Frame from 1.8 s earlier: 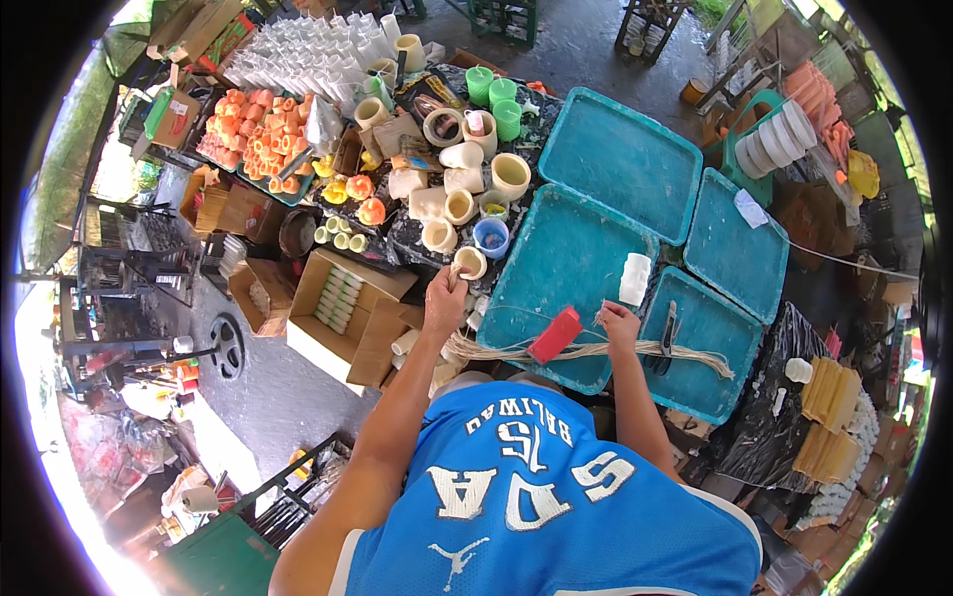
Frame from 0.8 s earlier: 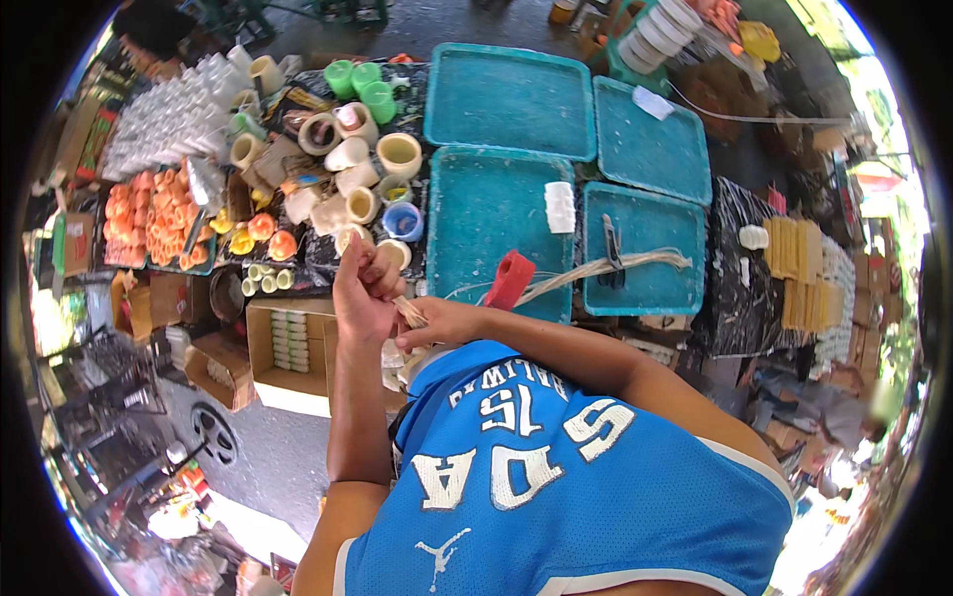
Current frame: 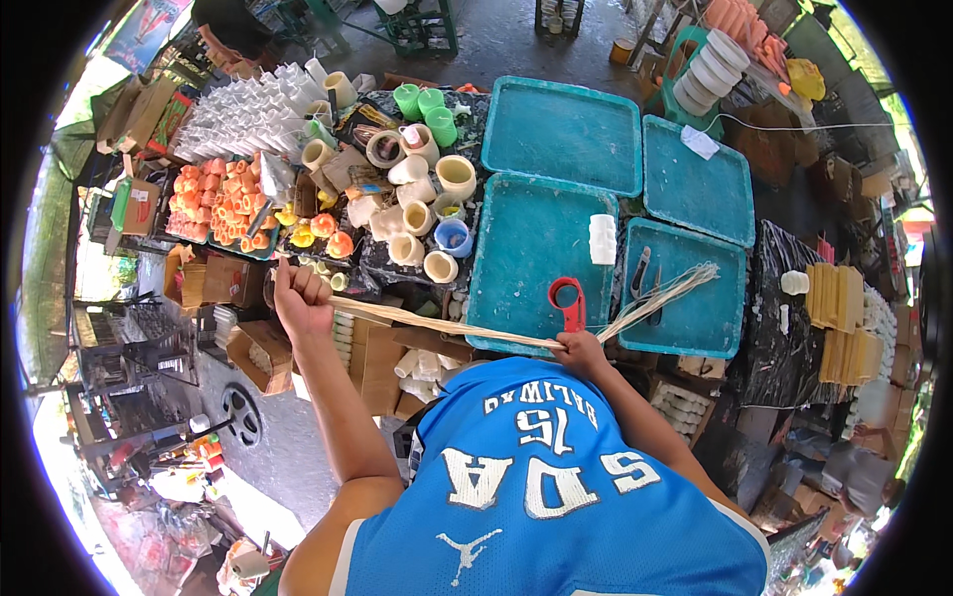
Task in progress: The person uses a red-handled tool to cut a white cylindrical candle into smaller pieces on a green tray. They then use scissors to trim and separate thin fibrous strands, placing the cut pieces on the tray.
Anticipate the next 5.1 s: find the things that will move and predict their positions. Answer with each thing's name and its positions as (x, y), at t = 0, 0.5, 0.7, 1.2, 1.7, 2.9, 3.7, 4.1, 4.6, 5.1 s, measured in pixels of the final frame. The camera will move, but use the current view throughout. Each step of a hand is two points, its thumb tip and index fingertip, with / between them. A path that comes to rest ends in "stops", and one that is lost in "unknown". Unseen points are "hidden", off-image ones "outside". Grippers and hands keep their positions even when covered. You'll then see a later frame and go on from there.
bundle of long cream wick strands: (491, 334) (444, 336) (420, 343) (343, 367) (386, 380) (588, 266) (632, 309) (654, 323) (670, 326) (673, 328)
left hand: (280, 255)/(289, 284) (187, 332)/(204, 351) (152, 354)/(170, 371) (101, 427)/(118, 440) (107, 397)/(122, 411) (291, 175)/(295, 211) (400, 213)/(397, 231) (520, 271)/(533, 284) (580, 286)/(599, 292) (574, 281)/(584, 287)
right hand: (549, 348)/(563, 350) (553, 324)/(572, 330) (559, 317)/(576, 323) (578, 291)/(596, 304) (637, 302)/(653, 314) (672, 279)/(689, 302) (762, 338)/(766, 355) (760, 333)/(767, 311) (592, 291)/(583, 282) (638, 291)/(648, 298)

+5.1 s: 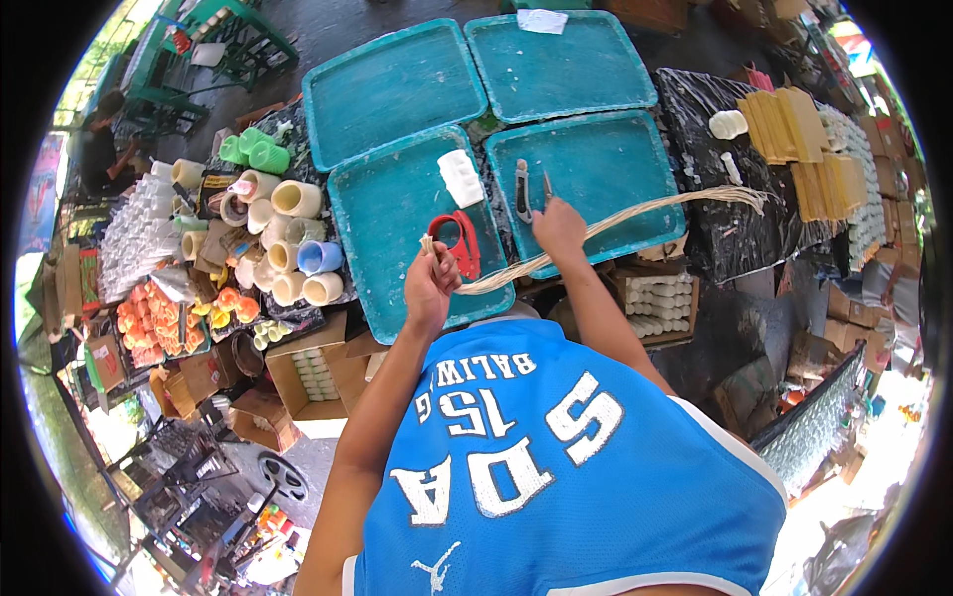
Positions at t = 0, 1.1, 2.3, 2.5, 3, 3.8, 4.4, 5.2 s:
bundle of long cream wick strands: (596, 229) (555, 267) (561, 262) (559, 262) (552, 256) (553, 253) (557, 254) (596, 236)
white molded cylindrical candle: (462, 177) (462, 177) (418, 269) (415, 272) (394, 269) (378, 269) (361, 255) (368, 175)
dark blue-handled scissors: (549, 197) (566, 189) (569, 201) stops
left hand: (430, 248)/(443, 248) (405, 271)/(409, 274) (429, 261)/(403, 252) (427, 261)/(400, 254) (379, 257)/(384, 242) (363, 256)/(366, 241) (336, 237)/(345, 230) (439, 280)/(440, 281)
right hand: (532, 211)/(549, 212) (563, 203)/(572, 193) (441, 295)/(429, 256) (439, 296)/(424, 257) (433, 257)/(427, 241) (431, 275)/(436, 282) (438, 280)/(441, 283) (451, 281)/(456, 281)

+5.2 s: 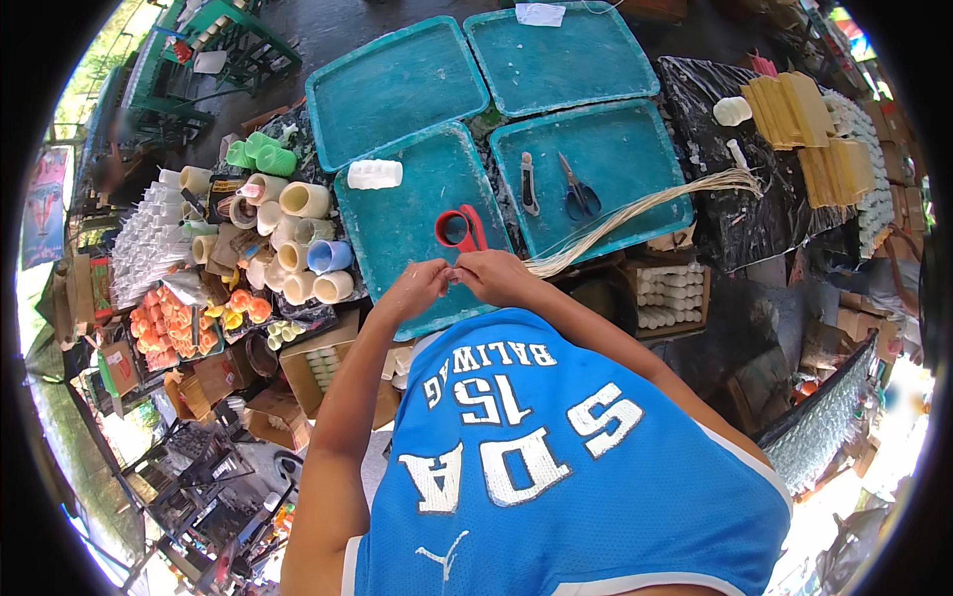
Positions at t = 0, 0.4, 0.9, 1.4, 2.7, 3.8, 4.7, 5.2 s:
bundle of long cream wick strands: (603, 226) (592, 224) (586, 216) (586, 219) (598, 216) (588, 221) (599, 213) (578, 229)
left hand: (448, 275)/(449, 276) (444, 277)/(443, 277) (438, 282)/(437, 283) (447, 285)/(446, 292) (454, 293)/(455, 299) (450, 288)/(452, 296) (451, 295)/(451, 305) (447, 295)/(448, 305)
right hand: (460, 275)/(465, 275) (453, 278)/(460, 275) (448, 285)/(451, 280) (449, 283)/(454, 280) (459, 294)/(465, 290) (457, 293)/(462, 287) (463, 291)/(468, 286) (578, 198)/(588, 191)

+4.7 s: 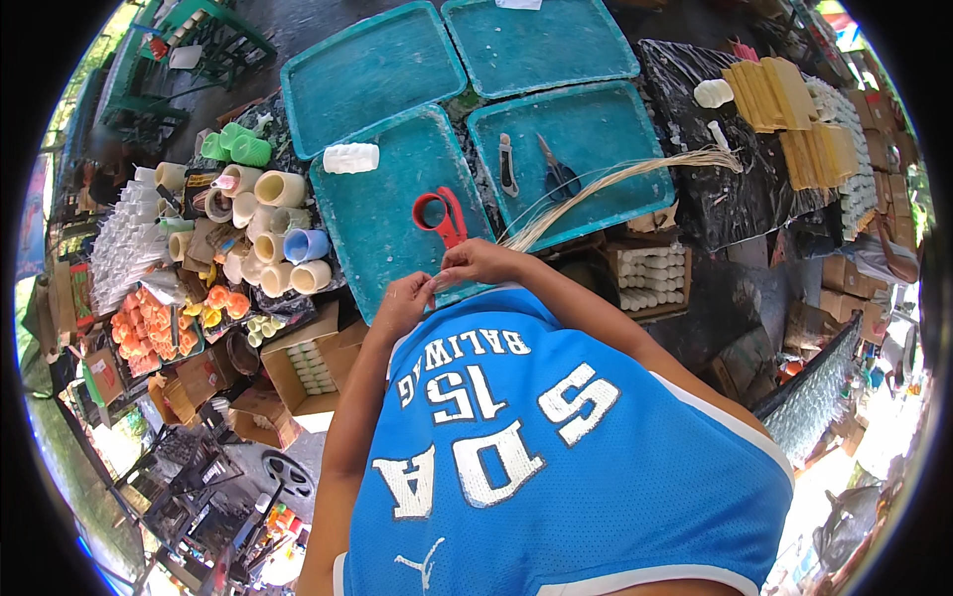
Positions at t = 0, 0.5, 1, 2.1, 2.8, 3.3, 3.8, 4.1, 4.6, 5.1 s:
bundle of long cream wick strands: (581, 194) (560, 209) (560, 210) (562, 206) (564, 203) (560, 202) (560, 202) (556, 196) stops
dark blue-handled scissors: (555, 171) (554, 163) (560, 157) (461, 289) stops
left hand: (431, 279)/(431, 289) (427, 280)/(428, 290) (430, 282)/(429, 289) (426, 256)/(431, 266) (431, 259)/(435, 269) (427, 260)/(432, 271) (432, 262)/(436, 272) (425, 262)/(430, 272) stops
right hand: (444, 274)/(448, 269) (559, 180)/(569, 173) (558, 165)/(566, 166) (450, 289)/(472, 307) (455, 295)/(476, 312) (456, 299)/(474, 315) (449, 289)/(472, 310) (449, 298)/(473, 314) stops

